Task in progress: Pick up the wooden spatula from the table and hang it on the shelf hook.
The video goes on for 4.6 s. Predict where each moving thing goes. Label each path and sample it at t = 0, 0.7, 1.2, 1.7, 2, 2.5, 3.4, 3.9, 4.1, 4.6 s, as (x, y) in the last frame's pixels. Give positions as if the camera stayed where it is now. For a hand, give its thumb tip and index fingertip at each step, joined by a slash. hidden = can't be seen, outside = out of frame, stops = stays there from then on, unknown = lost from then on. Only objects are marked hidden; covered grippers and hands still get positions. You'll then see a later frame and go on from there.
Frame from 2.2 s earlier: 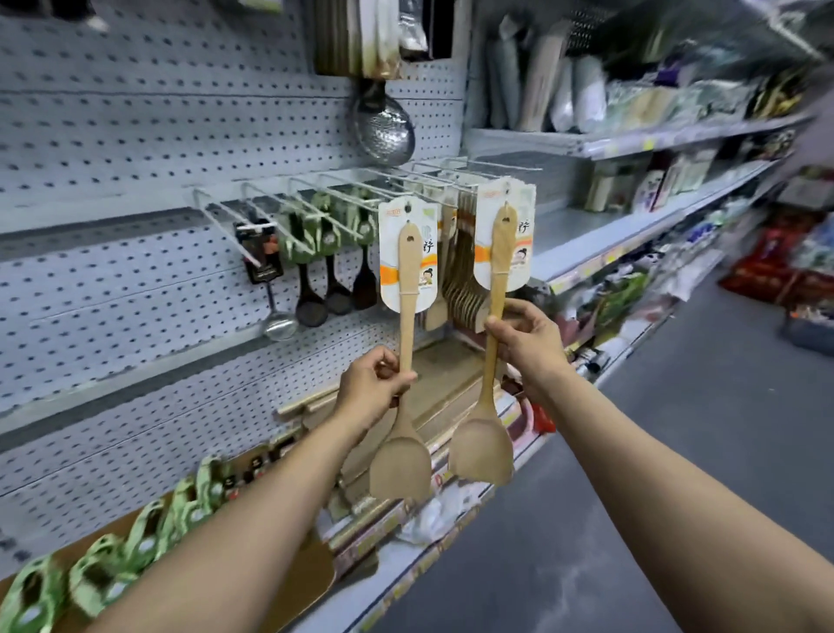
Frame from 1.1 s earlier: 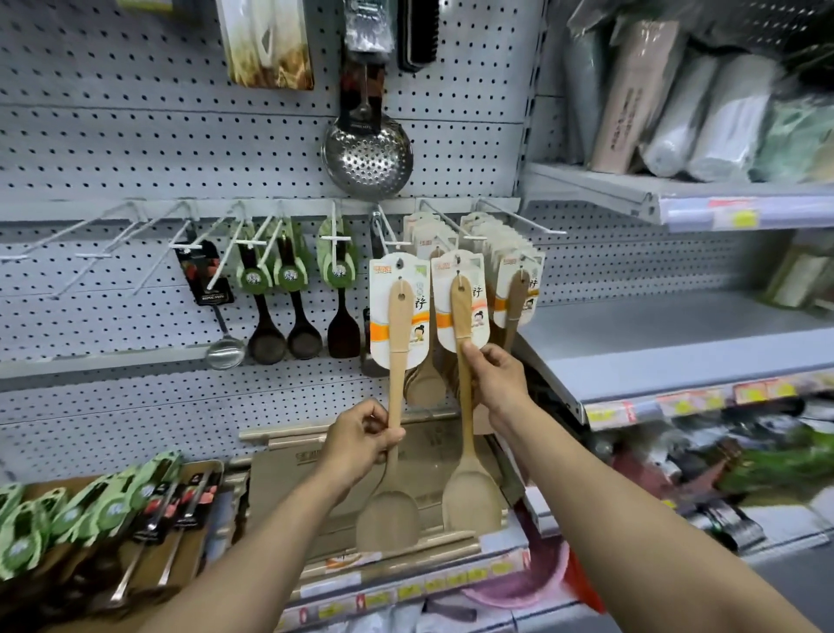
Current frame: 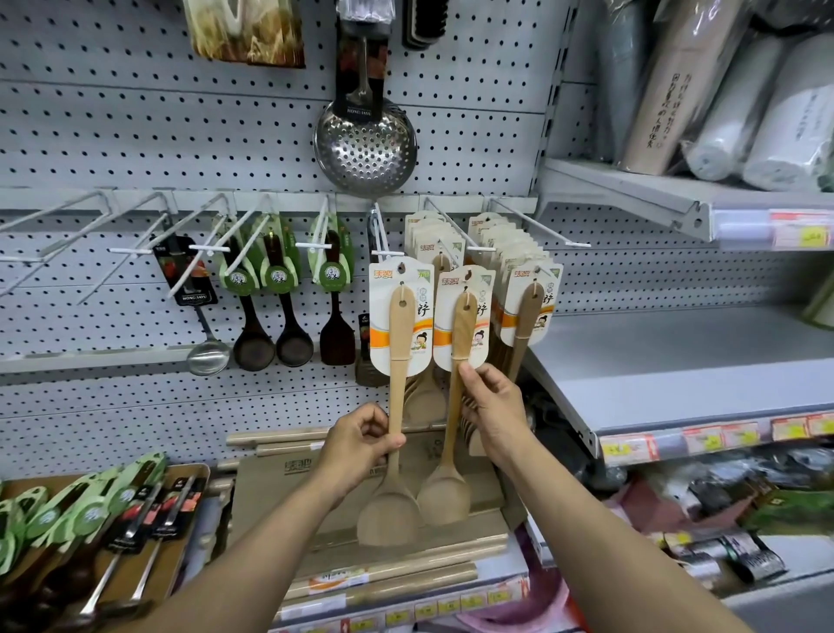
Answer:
wooden spatula with white card: (455, 394) (449, 367) (442, 365) hidden hidden hidden hidden hidden hidden hidden
wooden spatula with white card: (396, 402) (402, 404) (413, 406) (452, 406) (454, 403) (454, 386) (445, 353) (435, 352) (431, 360) (431, 360)
left hand: (400, 440)/(387, 436) (406, 439)/(394, 436) (416, 443)/(402, 439) (453, 440)/(442, 434) (457, 436)/(446, 429) (459, 418)/(447, 413) (450, 390)/(438, 385) (428, 384)/(416, 363) (379, 390)/(365, 353) outside
right hand: (461, 368)/(455, 375) (451, 337)/(446, 343) (466, 330)/(457, 337) (468, 327)/(470, 331) (467, 327)/(469, 327) (460, 314)/(460, 317) (450, 299)/(451, 302) (448, 331)/(464, 328) (437, 362)/(457, 336) (46, 442)/(92, 333)

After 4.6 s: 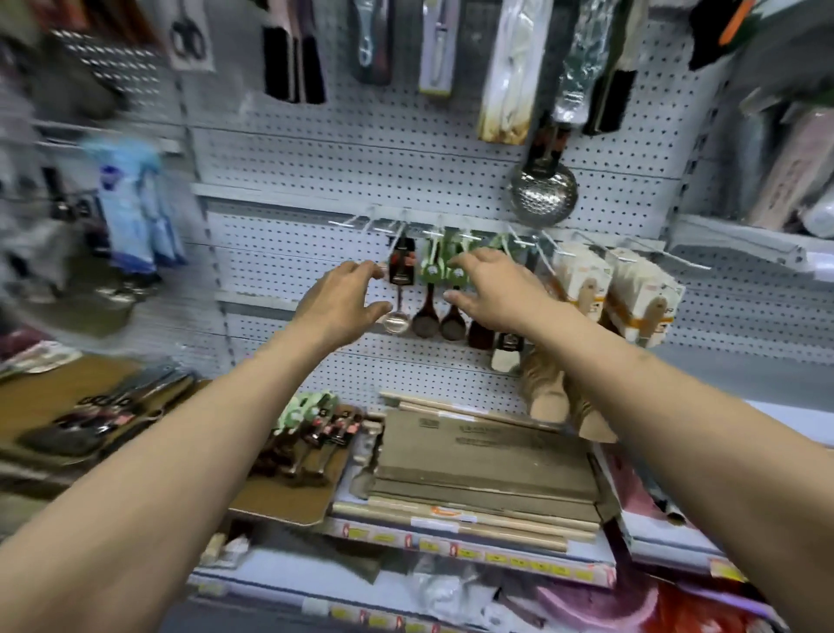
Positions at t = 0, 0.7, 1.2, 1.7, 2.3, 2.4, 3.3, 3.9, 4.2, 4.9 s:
wooden spatula with white card: hidden hidden outside outside outside outside outside outside outside (184, 412)
wooden spatula with white card: hidden hidden hidden outside outside outside outside outside outside (162, 382)
left hand: (391, 302)/(380, 271) outside outside outside outside outside outside outside outside (157, 399)/(146, 389)
right hand: (445, 292)/(453, 258) outside/(3, 240) outside outside outside outside outside outside outside (188, 403)/(195, 393)

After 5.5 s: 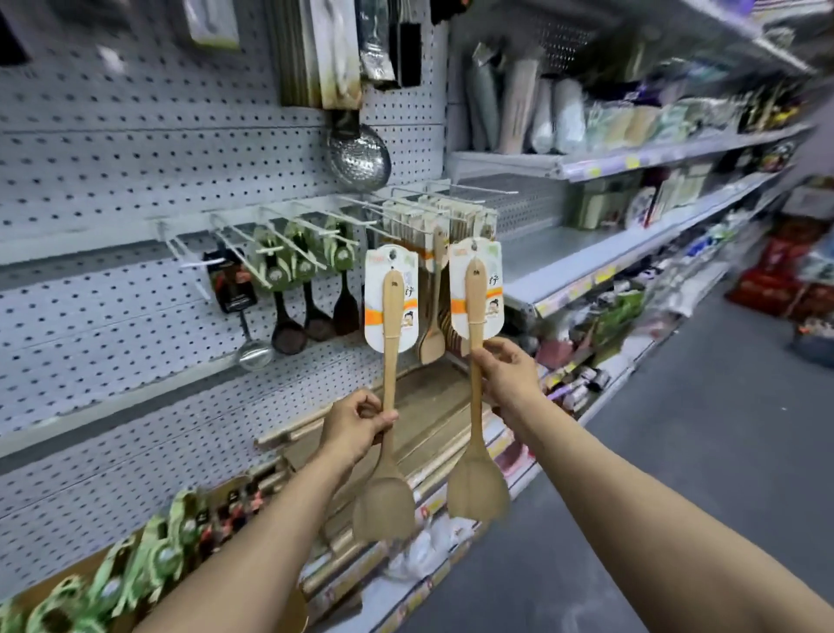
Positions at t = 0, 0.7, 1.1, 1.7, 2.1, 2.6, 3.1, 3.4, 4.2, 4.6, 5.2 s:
wooden spatula with white card: (476, 378) (488, 304) (479, 299) (460, 281) hidden hidden hidden hidden hidden hidden hidden
wooden spatula with white card: (390, 393) (458, 335) (456, 326) (462, 317) (492, 304) (479, 304) (460, 288) (453, 283) (460, 283) (460, 283) hidden
left hand: (397, 415)/(383, 415) (464, 351)/(457, 352) (462, 342)/(457, 345) (468, 337)/(464, 337) (488, 328)/(485, 326) (477, 321)/(473, 322) (458, 314)/(455, 313) (452, 313)/(448, 313) (444, 319)/(422, 303) (408, 382)/(378, 352) unknown
right hand: (471, 344)/(472, 349) (479, 276)/(478, 282) (471, 273)/(468, 282) (470, 260)/(466, 272) (479, 244)/(477, 252) (462, 243)/(459, 251) (450, 242)/(449, 242) (448, 243)/(445, 241) (472, 291)/(465, 280) (456, 338)/(434, 305) outside

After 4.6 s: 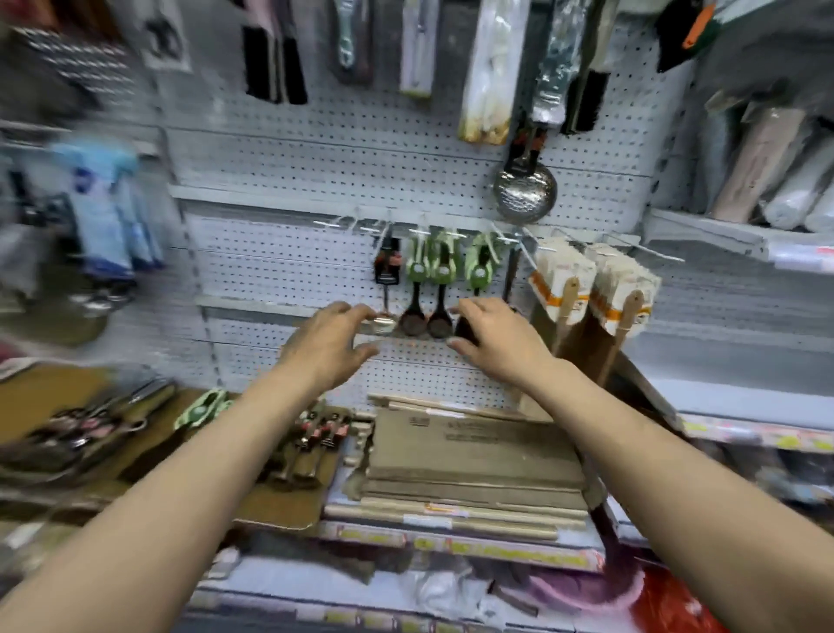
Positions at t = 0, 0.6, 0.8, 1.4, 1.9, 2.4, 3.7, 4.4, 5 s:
wooden spatula with white card: hidden outside outside outside outside outside outside outside (116, 433)
darker wooden spatula with white card: hidden hidden hidden hidden hidden hidden outside outside (101, 383)
left hand: (371, 345)/(367, 315) outside outside outside outside outside outside outside (99, 405)/(92, 396)
right hand: (438, 340)/(443, 309) outside/(4, 279) outside outside outside outside outside outside (133, 427)/(124, 426)

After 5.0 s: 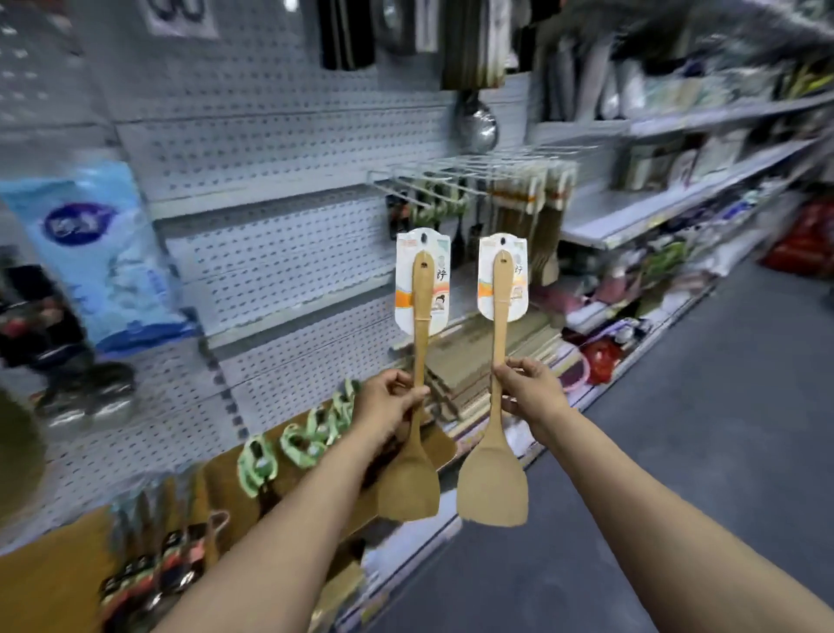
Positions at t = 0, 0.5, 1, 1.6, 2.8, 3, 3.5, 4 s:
wooden spatula with white card: (496, 378) (613, 260) (609, 242) (582, 233) hidden hidden hidden hidden
darker wooden spatula with white card: (418, 375) (567, 255) (601, 235) (588, 222) (598, 210) (598, 212) (584, 211) (575, 206)
left hand: (436, 388)/(425, 386) (563, 276)/(556, 275) (583, 256)/(580, 258) (568, 247)/(564, 251) (573, 242)/(569, 244) (573, 243)/(568, 246) (558, 242)/(556, 243) (550, 243)/(548, 242)
right hand: (503, 367)/(506, 367) (613, 247)/(612, 251) (605, 225)/(601, 227) (573, 221)/(573, 223) (564, 185)/(563, 187) (561, 187)/(561, 189) (551, 192)/(552, 189) (550, 194)/(546, 193)

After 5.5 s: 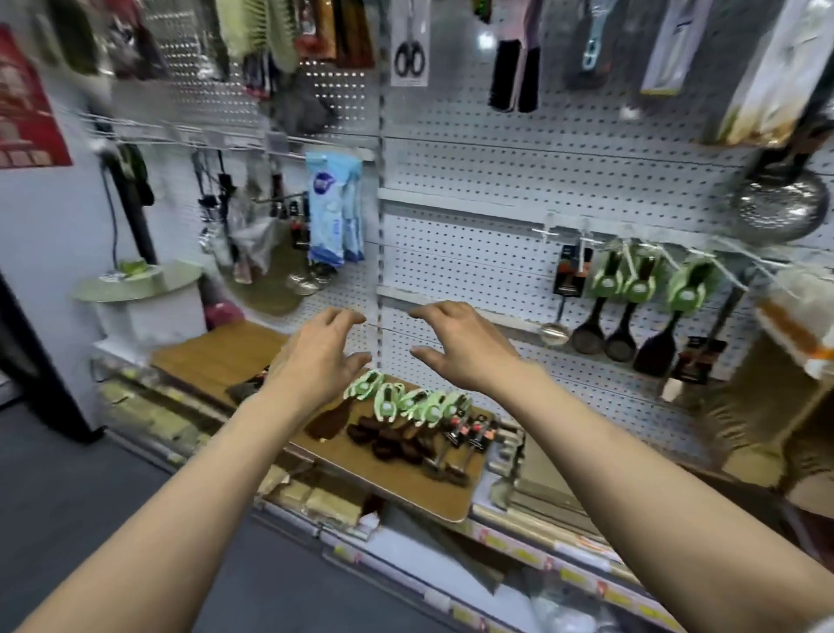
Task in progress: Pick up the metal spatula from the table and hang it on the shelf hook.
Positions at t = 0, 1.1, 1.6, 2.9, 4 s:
metal spatula with black label: hidden (299, 385) (299, 385) (320, 377) (519, 438)
metal spatula with black label: hidden (288, 378) (288, 378) (296, 372) (444, 395)
left hand: (370, 352)/(363, 315) (270, 295)/(272, 285) (284, 359)/(285, 356) (304, 362)/(303, 367) (461, 381)/(460, 389)
right hand: (411, 345)/(412, 305) (298, 295)/(309, 288) (304, 362)/(312, 372) (334, 361)/(331, 362) (550, 402)/(545, 405)

